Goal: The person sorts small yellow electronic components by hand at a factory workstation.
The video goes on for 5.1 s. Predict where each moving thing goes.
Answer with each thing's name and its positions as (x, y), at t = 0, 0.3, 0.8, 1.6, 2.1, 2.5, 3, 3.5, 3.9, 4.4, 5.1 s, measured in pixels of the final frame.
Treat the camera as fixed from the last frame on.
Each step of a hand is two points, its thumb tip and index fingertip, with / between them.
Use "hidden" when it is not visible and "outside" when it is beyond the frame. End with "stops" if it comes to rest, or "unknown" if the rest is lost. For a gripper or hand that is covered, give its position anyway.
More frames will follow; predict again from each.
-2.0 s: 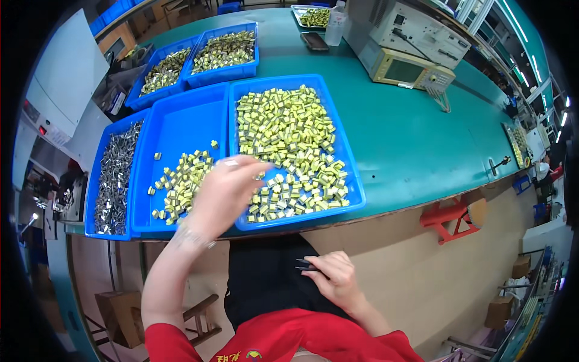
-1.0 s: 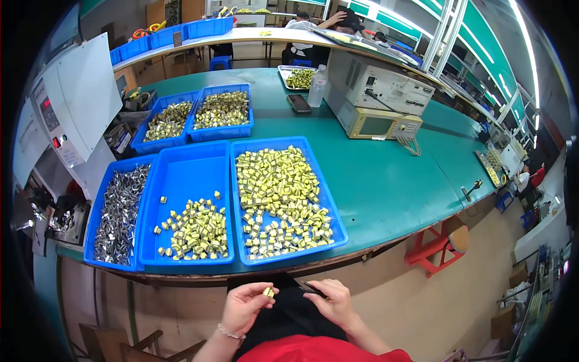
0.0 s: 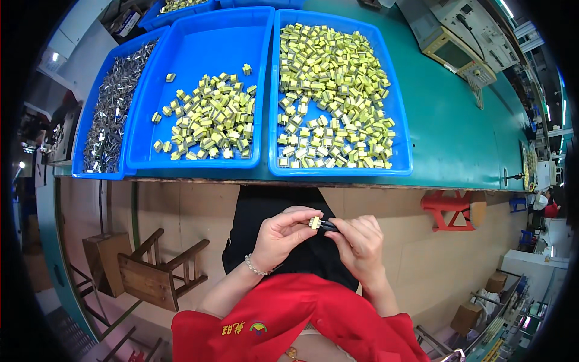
small black snips: (329, 226) (329, 227) (329, 230) (338, 214) (346, 211) (348, 218) (345, 223) (332, 226) (331, 228) (332, 228) (343, 222)
small yellow transformer: (315, 223) (314, 221) (316, 225) (268, 124) (239, 62) stops
small yellow transformer: hidden hidden hidden hidden hidden (316, 130) (314, 213) (316, 222) (315, 222) (319, 224) hidden
left hand: (312, 232)/(318, 212) (311, 231)/(317, 211) (313, 234)/(320, 216) (320, 110)/(345, 100) (325, 109)/(327, 103) (310, 141)/(319, 123) (306, 218)/(315, 201) (308, 226)/(318, 210) (308, 227)/(318, 211) (313, 230)/(321, 213) (352, 123)/(352, 112)
right hand: (331, 232)/(335, 222) (331, 234)/(336, 223) (329, 237)/(335, 224) (332, 222)/(338, 209) (341, 219)/(347, 206) (339, 224)/(348, 211) (337, 228)/(343, 218) (333, 233)/(337, 222) (332, 234)/(337, 225) (331, 235)/(337, 223) (336, 228)/(342, 217)

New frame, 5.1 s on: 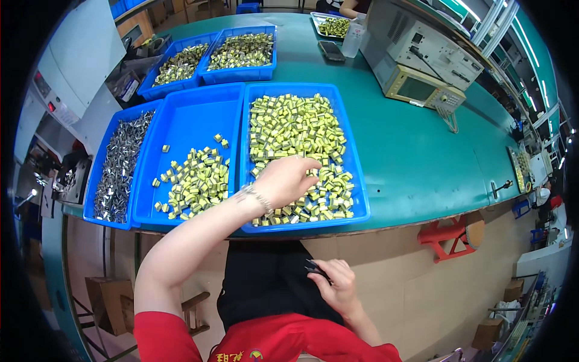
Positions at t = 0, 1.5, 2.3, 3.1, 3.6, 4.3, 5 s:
small black snips: (315, 269) (301, 276) (303, 278) (312, 272) (325, 269) (312, 275) (304, 278)
small yellow transformer: (314, 172) (287, 273) (290, 276) hidden hidden hidden hidden
small yellow transformer: hidden hidden hidden hidden hidden (278, 268) (287, 278)
left hand: (313, 183)/(314, 173) (276, 271)/(291, 266) (285, 278)/(291, 268) (251, 174)/(253, 169) (320, 178)/(312, 169) (274, 274)/(280, 258) (287, 286)/(289, 270)
right hand: (310, 275)/(314, 264) (302, 283)/(306, 273) (304, 284)/(308, 275) (311, 279)/(316, 269) (319, 275)/(325, 265) (310, 280)/(314, 272) (305, 285)/(307, 275)

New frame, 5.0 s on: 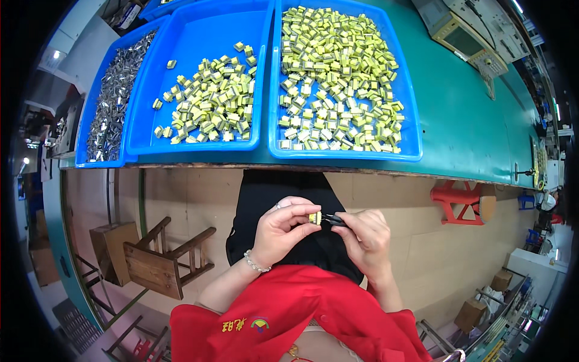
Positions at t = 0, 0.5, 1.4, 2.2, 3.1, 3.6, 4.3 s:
small black snips: (335, 220) (332, 224) (351, 215) (363, 217) (337, 220) stops
small yellow transformer: (315, 218) (319, 223) hidden hidden (299, 235) hidden hidden
small yellow transformer: hidden hidden hidden (333, 120) (321, 217) (324, 216) (326, 217)
left hand: (313, 229)/(318, 209) (317, 231)/(323, 213) (355, 117)/(356, 111) (322, 126)/(333, 109) (308, 213)/(323, 204) (312, 213)/(325, 204) (315, 214)/(325, 206)
right hand: (334, 228)/(339, 217) (332, 231)/(337, 220) (345, 221)/(352, 209) (353, 220)/(361, 210) (335, 228)/(341, 215) stops

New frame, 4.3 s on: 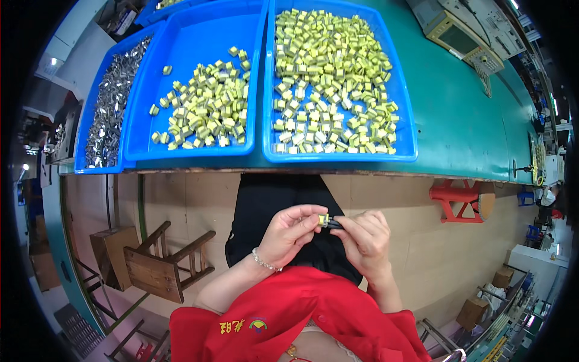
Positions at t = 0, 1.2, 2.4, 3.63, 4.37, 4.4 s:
small black snips: (335, 224) (349, 217) (345, 243) (349, 235) (333, 224) (333, 224)
small yellow transformer: hidden (347, 94) (323, 244) (326, 232) (317, 218) (317, 218)
left hand: (312, 216)/(322, 209) (341, 104)/(343, 94) (321, 256)/(327, 240) (322, 232)/(332, 231) (310, 222)/(320, 211) (310, 222)/(320, 211)
right hand: (335, 231)/(340, 220) (342, 224)/(350, 212) (336, 244)/(333, 237) (329, 240)/(331, 231) (330, 231)/(336, 222) (330, 231)/(336, 222)

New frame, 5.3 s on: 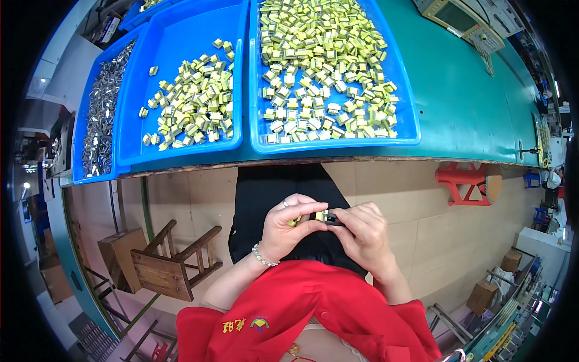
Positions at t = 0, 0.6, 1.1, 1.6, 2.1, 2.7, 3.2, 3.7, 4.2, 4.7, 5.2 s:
small black snips: (332, 219) (333, 214) (340, 209) (349, 207) (331, 214) (333, 217) (332, 218) (339, 212) (347, 208) (370, 211) (353, 214)
small yellow transformer: hidden hidden hidden (318, 183) (311, 209) (317, 212) (319, 214) hidden hidden hidden (304, 236)
small yellow transformer: hidden hidden hidden hidden hidden hidden hidden hidden hidden (323, 204) (321, 218)
left hand: (323, 228)/(325, 207) (203, 93)/(206, 74) (319, 96)/(309, 90) (307, 192)/(328, 160) (308, 218)/(311, 194) (316, 225)/(320, 203) (316, 223)/(322, 205) (312, 108)/(315, 99) (305, 101)/(310, 99) (310, 194)/(329, 193) (307, 202)/(322, 214)
right hand: (331, 226)/(336, 214) (330, 222)/(334, 209) (332, 218)/(337, 205) (341, 214)/(346, 202) (331, 221)/(337, 212) (331, 223)/(338, 214) (331, 223)/(336, 213) (333, 218)/(338, 205) (338, 216)/(344, 202) (354, 210)/(354, 203) (336, 215)/(333, 206)

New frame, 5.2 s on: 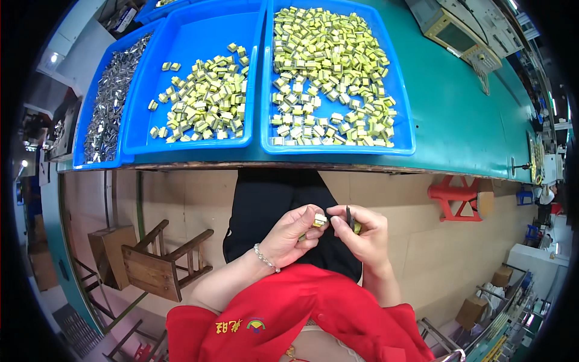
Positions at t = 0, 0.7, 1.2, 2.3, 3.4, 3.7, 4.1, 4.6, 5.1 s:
small black snips: (350, 219) (349, 219) (352, 220) (333, 224) (335, 222) (339, 217) (344, 214) (356, 220) (355, 229)
small yellow transformer: (302, 238) (305, 239) (307, 239) (295, 224) (293, 224) (276, 190) (287, 167) (299, 140) (295, 227)
small yellow transformer: (319, 221) (327, 227) (323, 219) (319, 221) (316, 217) (292, 174) hidden hidden hidden
small yellow transformer: hidden hidden hidden hidden hidden hidden hidden (343, 142) (324, 221)
left hand: (308, 205)/(321, 218) (317, 216)/(329, 227) (308, 206)/(327, 215) (324, 234)/(321, 211) (316, 223)/(319, 211) (295, 137)/(317, 148) (324, 124)/(327, 114) (338, 162)/(344, 140) (327, 235)/(327, 211)
right hand: (334, 219)/(331, 210) (330, 224)/(330, 224) (334, 221)/(333, 211) (328, 231)/(332, 219) (331, 228)/(335, 215) (329, 223)/(333, 208) (334, 220)/(339, 207) (340, 219)/(343, 207) (338, 227)/(337, 219)

